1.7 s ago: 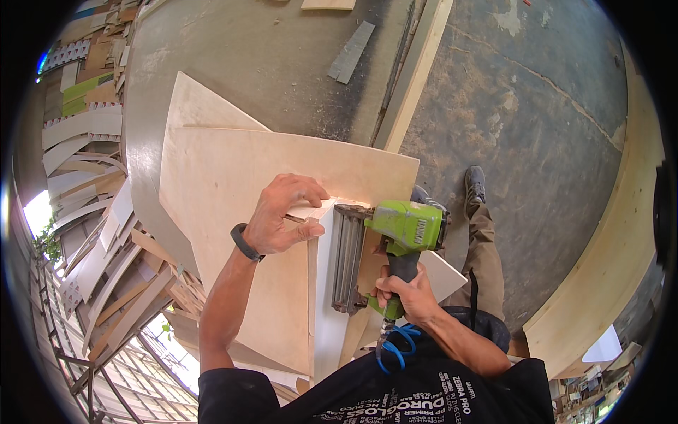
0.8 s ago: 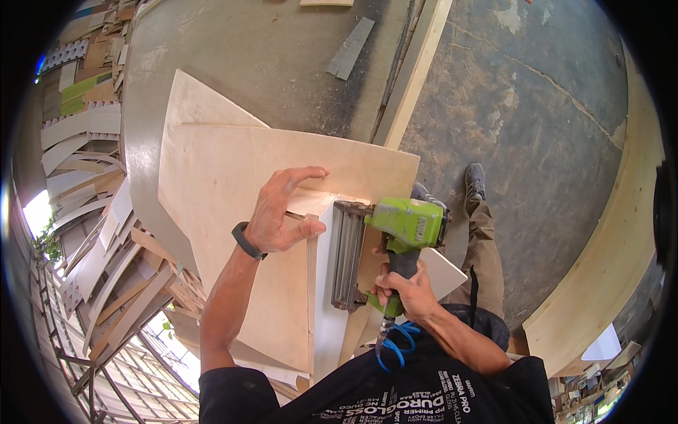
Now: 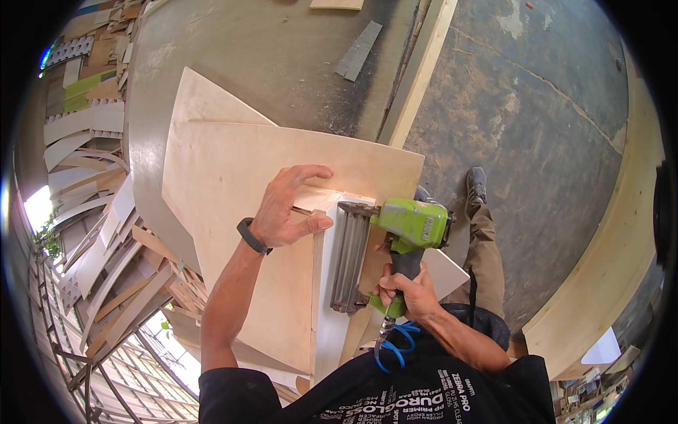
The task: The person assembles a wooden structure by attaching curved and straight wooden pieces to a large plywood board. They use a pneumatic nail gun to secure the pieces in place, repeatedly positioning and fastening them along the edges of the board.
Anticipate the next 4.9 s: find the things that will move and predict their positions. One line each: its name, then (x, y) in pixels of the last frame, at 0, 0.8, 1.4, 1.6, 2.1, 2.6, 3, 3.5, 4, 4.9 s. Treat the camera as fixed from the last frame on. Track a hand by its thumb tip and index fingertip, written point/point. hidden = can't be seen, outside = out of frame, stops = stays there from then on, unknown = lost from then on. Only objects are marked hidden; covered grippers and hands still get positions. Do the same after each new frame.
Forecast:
green pneumatic nail gun: (405, 233) (405, 233) (405, 233) (406, 234) (406, 234) (407, 235) (406, 235) (406, 236) (406, 234) (461, 70)
long wooden frame with white strip and curved ends: (326, 276) (325, 275) (326, 277) (327, 278) (327, 279) (326, 280) (325, 279) (324, 282) (325, 280) (336, 293)
left hand: (332, 224)/(327, 174) (324, 224)/(315, 208) (322, 217)/(317, 205) (324, 218)/(317, 209) (324, 217)/(317, 209) (325, 217)/(317, 206) (325, 217)/(317, 206) (330, 227)/(318, 189) (331, 224)/(317, 168) (331, 314)/(297, 275)
right hand: (383, 279)/(376, 252) (385, 280)/(374, 253) (384, 278)/(376, 254) (383, 279)/(377, 254) (384, 279)/(377, 254) (384, 282)/(375, 255) (385, 283)/(376, 255) (384, 284)/(376, 262) (384, 283)/(375, 258) (462, 110)/(442, 88)

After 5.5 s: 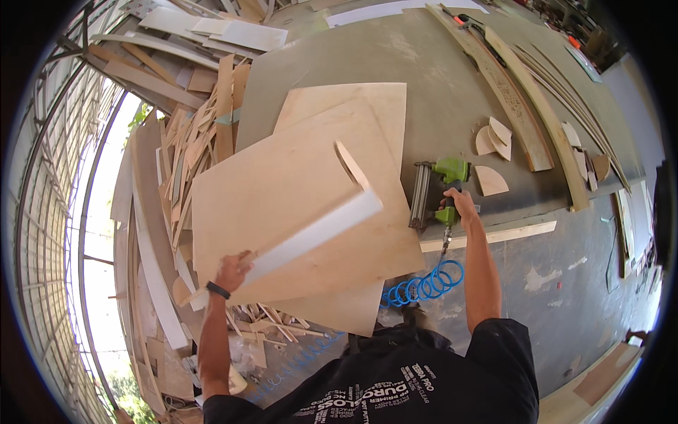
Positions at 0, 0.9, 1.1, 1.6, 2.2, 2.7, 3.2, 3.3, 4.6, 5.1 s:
long wooden frame with white strip and curved ends: (297, 242) (174, 275) (230, 259) (293, 218) (301, 214) (296, 220) (277, 222) (277, 222) (288, 216) (286, 215)
quarter-circle plywood piece: (490, 181) (490, 181) (490, 181) (490, 181) (490, 181) (501, 172) (344, 238) (314, 259) (311, 246) (307, 251)
left hand: (253, 264)/(249, 250) (95, 254)/(91, 246) (147, 246)/(145, 242) (239, 191)/(243, 193) (285, 204)/(267, 205) (286, 219)/(262, 224) (348, 245)/(331, 227) (324, 264)/(311, 253) (319, 250)/(311, 239) (298, 252)/(302, 250)
right hand: (450, 191)/(448, 195) (390, 273)/(383, 241) (384, 299)/(373, 256) (402, 284)/(403, 258) (446, 228)/(442, 223) (502, 179)/(515, 166) (354, 229)/(344, 213) (333, 237)/(323, 221) (375, 244)/(369, 230) (373, 246)/(367, 231)

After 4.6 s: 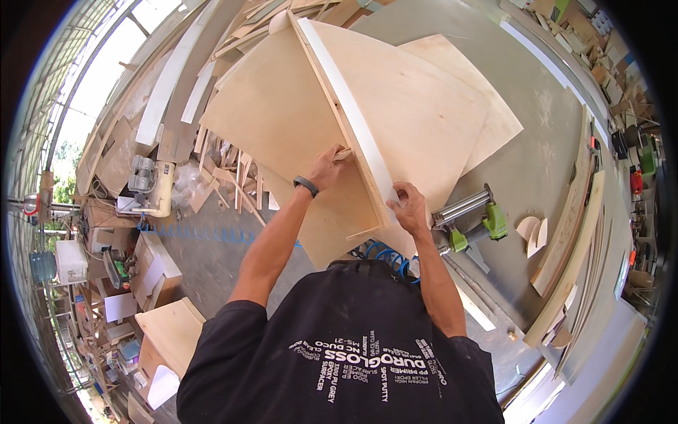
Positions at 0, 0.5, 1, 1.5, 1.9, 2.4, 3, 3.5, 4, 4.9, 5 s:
long wooden frame with white strip and curved ends: (349, 114) (348, 113) (345, 113) (345, 111) (343, 115) (342, 114) (380, 114) (413, 151) (425, 147) (421, 180) (421, 180)
quarter-circle plywood piece: (343, 155) (337, 156) (339, 160) (341, 158) (344, 155) (350, 155) (373, 164) (387, 191) (399, 199) (403, 191) (403, 189)
left hand: (342, 163)/(344, 149) (326, 150)/(329, 150) (336, 170)/(329, 168) (340, 165)/(339, 159) (343, 164)/(345, 159) (349, 164)/(355, 156) (369, 170)/(381, 161) (381, 195)/(392, 192) (393, 203)/(405, 202) (398, 196)/(409, 188) (398, 196)/(409, 188)
right hand: (388, 202)/(395, 187) (386, 202)/(392, 187) (387, 202)/(393, 187) (369, 211)/(379, 187) (381, 203)/(380, 182) (383, 199)/(377, 182) (386, 214)/(390, 194) (363, 251)/(385, 237) (423, 165)/(437, 168) (433, 191)/(425, 185) (431, 193)/(424, 187)

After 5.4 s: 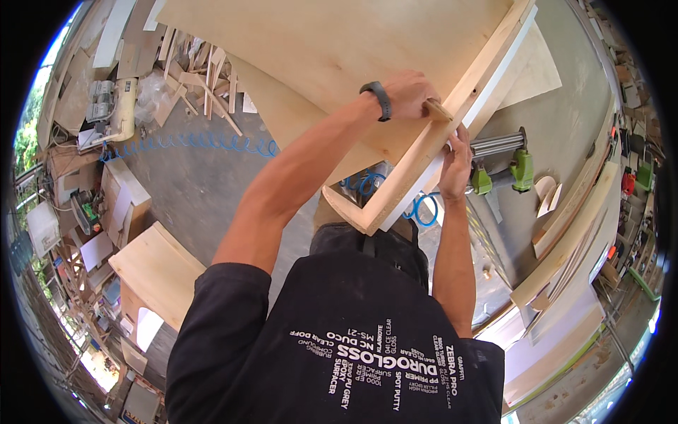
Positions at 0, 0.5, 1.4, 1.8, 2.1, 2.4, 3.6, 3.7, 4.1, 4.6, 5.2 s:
green pneumatic nail gun: (513, 170) (513, 170) (513, 170) (513, 170) (513, 170) (513, 170) (513, 170) (513, 170) (507, 173) (505, 202) (474, 178)
quarter-circle plywood piece: (439, 110) (434, 109) (426, 121) (423, 123) (423, 121) (424, 122) (428, 128) (428, 126) (424, 127) stops
left hand: (425, 109)/(434, 106) (427, 116)/(435, 112) (417, 126)/(432, 120) (415, 127)/(429, 121) (425, 146)/(430, 122) (430, 156)/(427, 123) (434, 154)/(451, 123) (432, 154)/(449, 123) (428, 158)/(445, 125) stops
right hand: (454, 134)/(447, 113) (446, 140)/(443, 123) (436, 144)/(440, 127) (434, 145)/(439, 127) (435, 145)/(437, 127) (436, 145)/(435, 128) (482, 175)/(479, 171) (494, 186)/(495, 193) (488, 175)/(494, 183) (480, 224)/(475, 202) (446, 208)/(440, 190)

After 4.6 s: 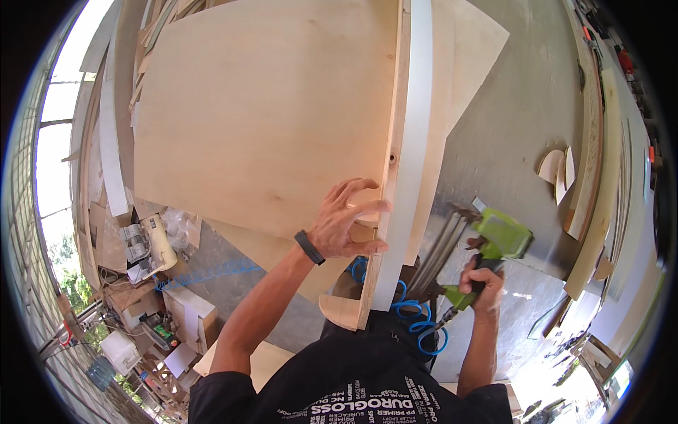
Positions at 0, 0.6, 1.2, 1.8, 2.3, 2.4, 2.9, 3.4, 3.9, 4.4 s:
green pneumatic nail gun: (492, 242) (445, 237) (442, 238) (443, 239) (442, 239) (442, 239) (443, 239) (441, 243) (439, 248) (439, 250)
left hand: (385, 248)/(388, 206) (385, 247)/(386, 204) (384, 247)/(385, 204) (384, 248)/(383, 204) (384, 248)/(383, 205) (385, 248)/(386, 205) (383, 251)/(384, 204) (358, 240)/(383, 220) (355, 237)/(386, 221) (384, 264)/(387, 221)
right hand: (476, 272)/(470, 242) (433, 272)/(425, 252) (431, 270)/(423, 253) (430, 271)/(422, 253) (428, 271)/(421, 253) (429, 271)/(421, 254) (430, 270)/(423, 255) (431, 273)/(424, 253) (427, 279)/(421, 260) (426, 280)/(421, 262)

